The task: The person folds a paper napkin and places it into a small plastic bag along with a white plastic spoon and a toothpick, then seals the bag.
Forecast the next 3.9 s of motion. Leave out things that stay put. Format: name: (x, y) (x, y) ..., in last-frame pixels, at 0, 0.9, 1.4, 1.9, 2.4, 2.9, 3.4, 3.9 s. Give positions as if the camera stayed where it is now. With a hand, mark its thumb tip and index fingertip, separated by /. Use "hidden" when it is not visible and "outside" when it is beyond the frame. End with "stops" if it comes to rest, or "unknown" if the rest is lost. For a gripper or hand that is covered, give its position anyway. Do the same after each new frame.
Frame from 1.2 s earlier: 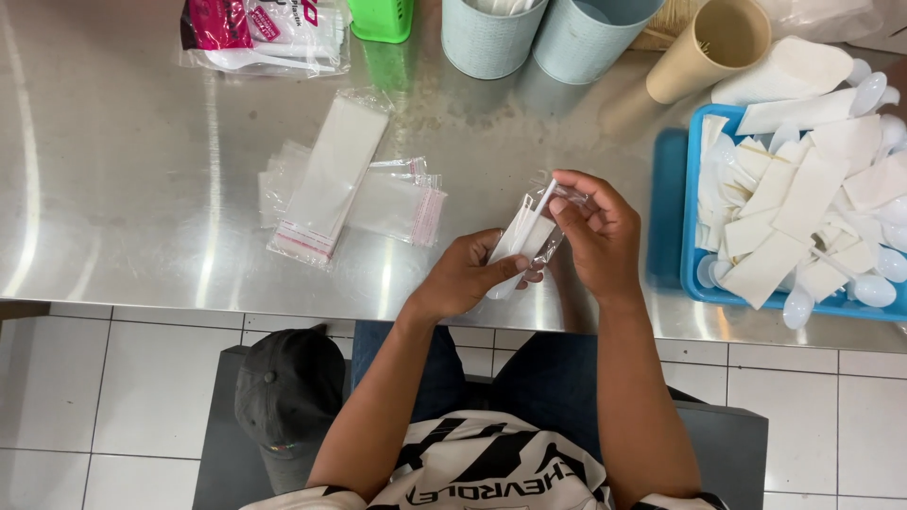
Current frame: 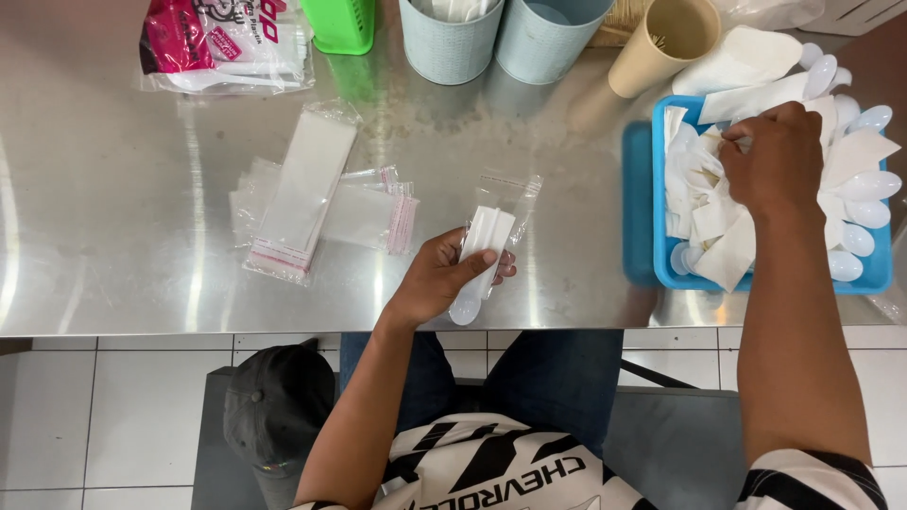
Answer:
clear plastic bag with napkin and white spoon: (488, 248) (485, 252) (481, 250) (479, 253) (480, 260) (477, 266) (489, 273) (491, 275)
wooden toothpick: hidden (536, 174) (507, 210) (497, 228) (493, 228) hidden hidden hidden
left hand: (496, 252)/(503, 253) (499, 255)/(505, 247) (498, 255)/(505, 248) (498, 255)/(503, 249) (484, 234)/(498, 224) (479, 200)/(493, 191) (483, 206)/(488, 214) (484, 213)/(495, 212)
right hand: (724, 145)/(731, 134) (534, 166)/(547, 136) (510, 183)/(520, 174) (505, 191)/(511, 195) (511, 204)/(506, 190) (510, 208)/(507, 197) (517, 206)/(510, 202) (508, 212)/(507, 206)

